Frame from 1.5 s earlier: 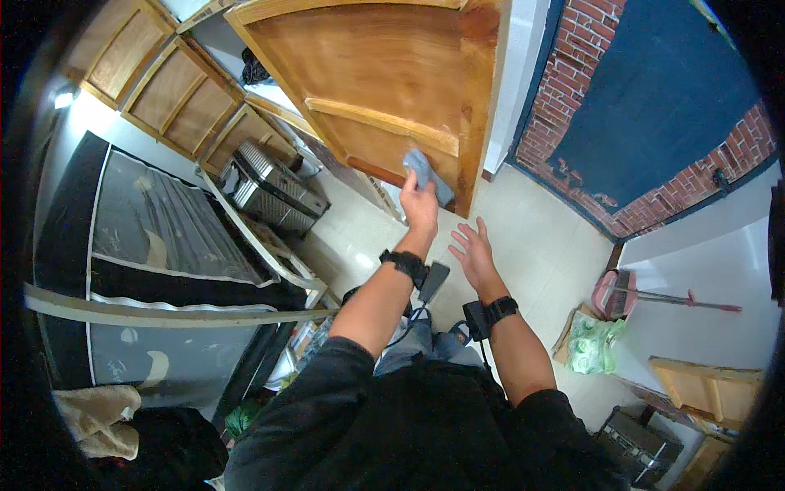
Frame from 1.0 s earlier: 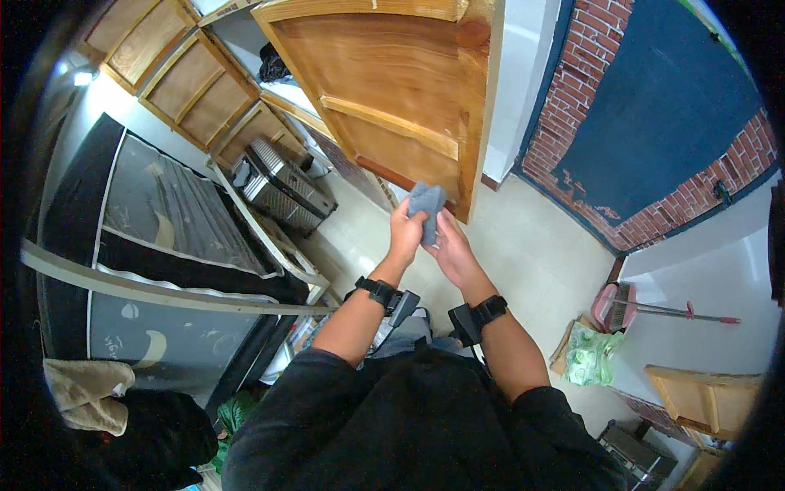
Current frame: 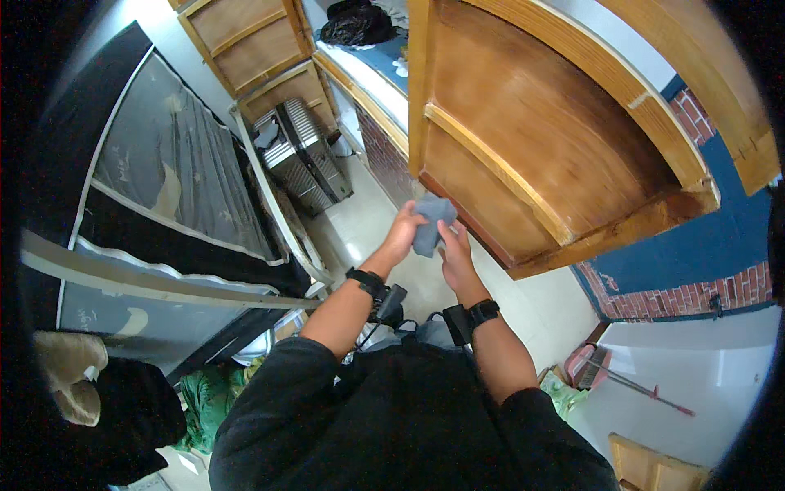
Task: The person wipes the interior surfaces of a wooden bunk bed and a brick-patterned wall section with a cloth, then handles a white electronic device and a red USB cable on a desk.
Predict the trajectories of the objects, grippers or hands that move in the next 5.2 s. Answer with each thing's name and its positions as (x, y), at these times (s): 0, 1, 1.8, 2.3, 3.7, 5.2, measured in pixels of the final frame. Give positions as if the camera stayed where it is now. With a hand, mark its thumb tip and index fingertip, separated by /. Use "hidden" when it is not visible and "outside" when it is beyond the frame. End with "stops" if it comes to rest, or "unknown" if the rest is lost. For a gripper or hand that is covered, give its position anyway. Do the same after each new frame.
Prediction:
gray cloth: (432, 222) (339, 162) (311, 118) (359, 101) (382, 140) (399, 150)
left hand: (423, 216)/(428, 202) (330, 162)/(340, 169) (308, 100)/(318, 103) (357, 84)/(364, 90) (362, 114)/(364, 114) (344, 105)/(345, 102)
right hand: (442, 219)/(446, 215) (358, 130)/(362, 120) (312, 99)/(316, 93) (365, 89)/(373, 100) (376, 141)/(390, 134) (394, 159)/(405, 144)

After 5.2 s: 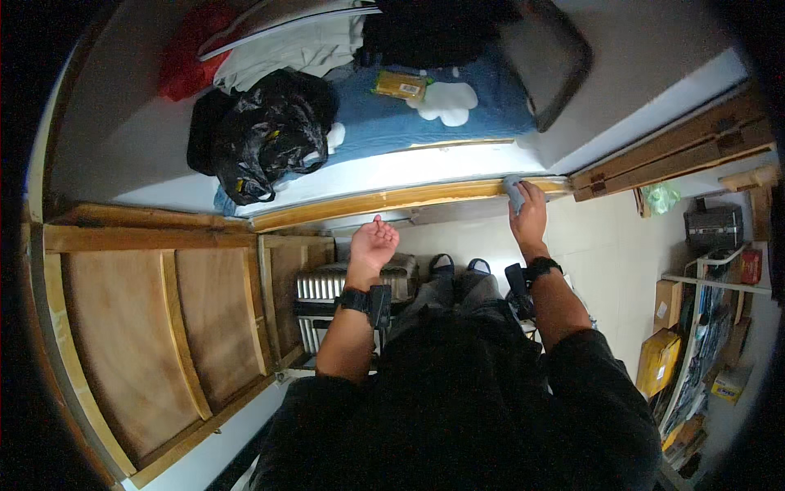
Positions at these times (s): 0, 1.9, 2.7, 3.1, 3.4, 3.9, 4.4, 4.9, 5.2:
gray cloth: (514, 191) (400, 210) (550, 189) (553, 199) (546, 186) (559, 193) (514, 213) (544, 186) (477, 191)
left hand: (377, 220)/(376, 217) (354, 235)/(359, 227) (400, 222)/(401, 218) (395, 221)/(397, 217) (394, 223)/(396, 219) (431, 211)/(434, 207) (475, 214)/(479, 214) (464, 212)/(468, 210) (465, 201)/(469, 201)
right hand: (516, 203)/(517, 181) (405, 219)/(389, 198) (543, 201)/(555, 178) (545, 209)/(555, 187) (547, 195)/(561, 177) (545, 205)/(559, 183) (521, 207)/(520, 197) (535, 197)/(546, 185) (482, 202)/(490, 190)

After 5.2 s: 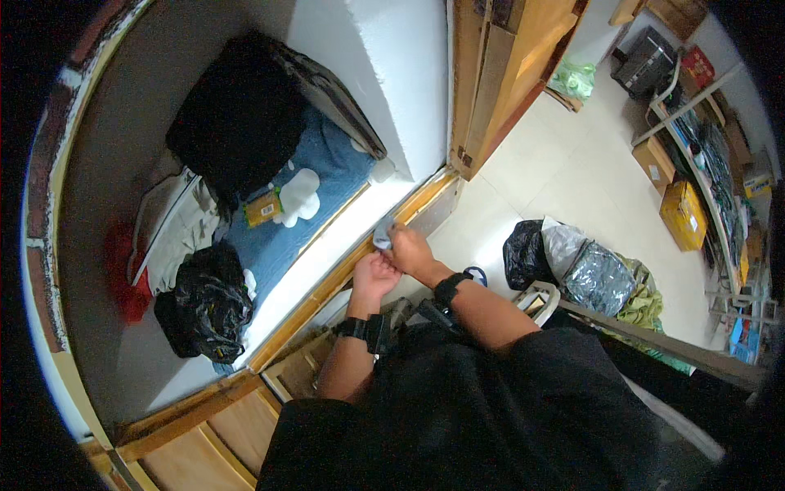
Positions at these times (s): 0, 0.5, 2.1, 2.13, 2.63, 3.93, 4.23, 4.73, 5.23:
gray cloth: (384, 236) (418, 206) (466, 126) (445, 149) (373, 318) (374, 348) (385, 347) (401, 186) (412, 183)
left hand: (382, 249)/(385, 247) (390, 233)/(393, 230) (208, 156)/(207, 148) (206, 150)/(205, 142) (268, 144)/(272, 135) (281, 171)/(271, 159) (289, 170)/(289, 159) (465, 289)/(472, 295) (472, 278)/(469, 297)
right hand: (394, 241)/(395, 226) (428, 198)/(423, 179) (467, 132)/(436, 88) (451, 153)/(415, 111) (382, 326)/(356, 314) (386, 351)/(336, 344) (392, 351)/(342, 344) (401, 176)/(380, 152) (410, 174)/(409, 153)

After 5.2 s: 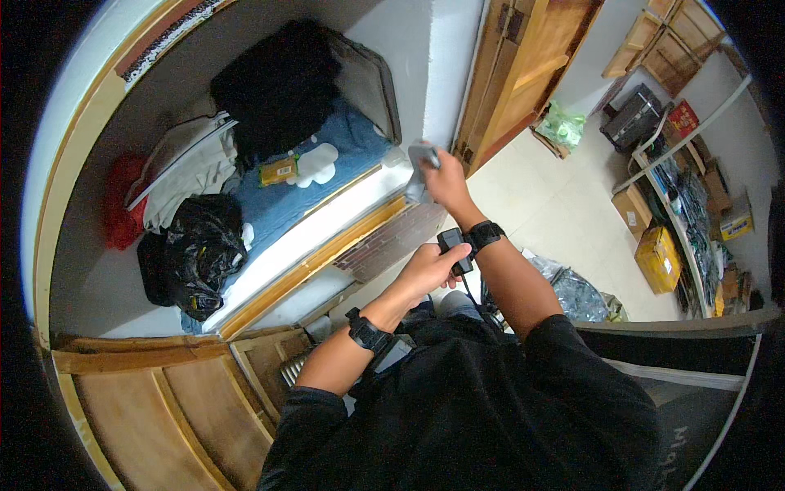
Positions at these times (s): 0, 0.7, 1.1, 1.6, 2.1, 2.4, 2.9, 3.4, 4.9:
gray cloth: (421, 168) outside (508, 6) (481, 128) (484, 44) (481, 72) (500, 65) (511, 27) (480, 109)
left hand: (468, 243)/(462, 267) (348, 139)/(358, 135) (359, 139)/(369, 142) (364, 177)/(372, 179) (370, 172)/(375, 174) (367, 183)/(373, 184) (372, 189)/(376, 188) (371, 198)/(373, 197) (368, 208)/(371, 208)
right hand: (421, 160)/(422, 143) (541, 4)/outside outside (469, 151)/(457, 131) (501, 59)/(484, 31) (484, 94)/(476, 69) (513, 53)/(511, 37) (498, 51)/(485, 21) (470, 139)/(461, 117)

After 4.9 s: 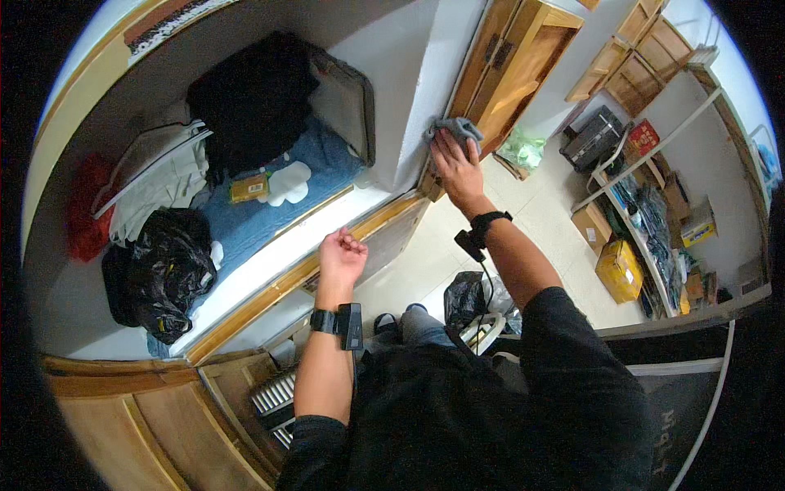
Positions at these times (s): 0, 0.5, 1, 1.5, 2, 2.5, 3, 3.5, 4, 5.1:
gray cloth: (454, 133) (435, 188) (413, 202) (413, 190) (464, 129) (430, 185) (474, 125) (443, 190) (456, 149) (411, 202)
left hand: (340, 228)/(344, 228) (331, 248)/(331, 250) (339, 240)/(341, 243) (325, 253)/(328, 255) (351, 255)/(353, 255) (341, 276)/(346, 276) (359, 255)/(362, 254) (338, 260)/(341, 260) (331, 259)/(333, 259) (329, 279)/(305, 264)
right hand: (443, 161)/(436, 140) (423, 208)/(422, 198) (423, 194)/(411, 188) (423, 186)/(412, 178) (454, 140)/(451, 120) (422, 210)/(422, 203) (479, 121)/(468, 98) (452, 187)/(439, 167) (448, 177)/(435, 159) (414, 217)/(410, 192)

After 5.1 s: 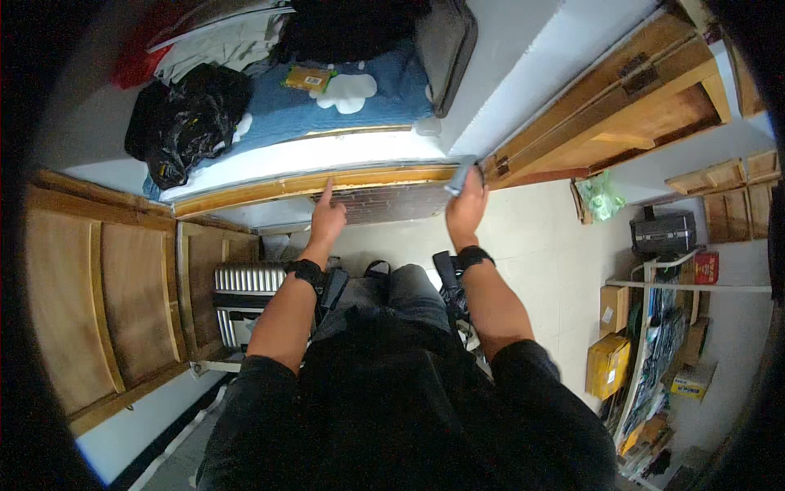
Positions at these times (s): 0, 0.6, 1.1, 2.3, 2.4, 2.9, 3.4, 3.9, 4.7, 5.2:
gray cloth: (462, 176) (467, 177) (460, 186) (337, 194) (334, 195) (355, 161) (326, 204) (329, 225) (369, 178) (399, 177)
left hand: (342, 204)/(328, 177) (339, 213)/(333, 176) (338, 216)/(332, 180) (321, 211)/(317, 188) (314, 209)/(311, 192) (338, 227)/(342, 243) (310, 198)/(318, 194) (320, 216)/(325, 205) (316, 202)/(320, 200) (311, 208)/(313, 207)
right hand: (457, 191)/(468, 166) (467, 191)/(481, 163) (467, 189)/(472, 179) (344, 181)/(348, 172) (339, 176)/(340, 172) (369, 144)/(356, 143) (325, 194)/(323, 189) (350, 224)/(331, 210) (385, 190)/(396, 161) (409, 187)/(417, 159)

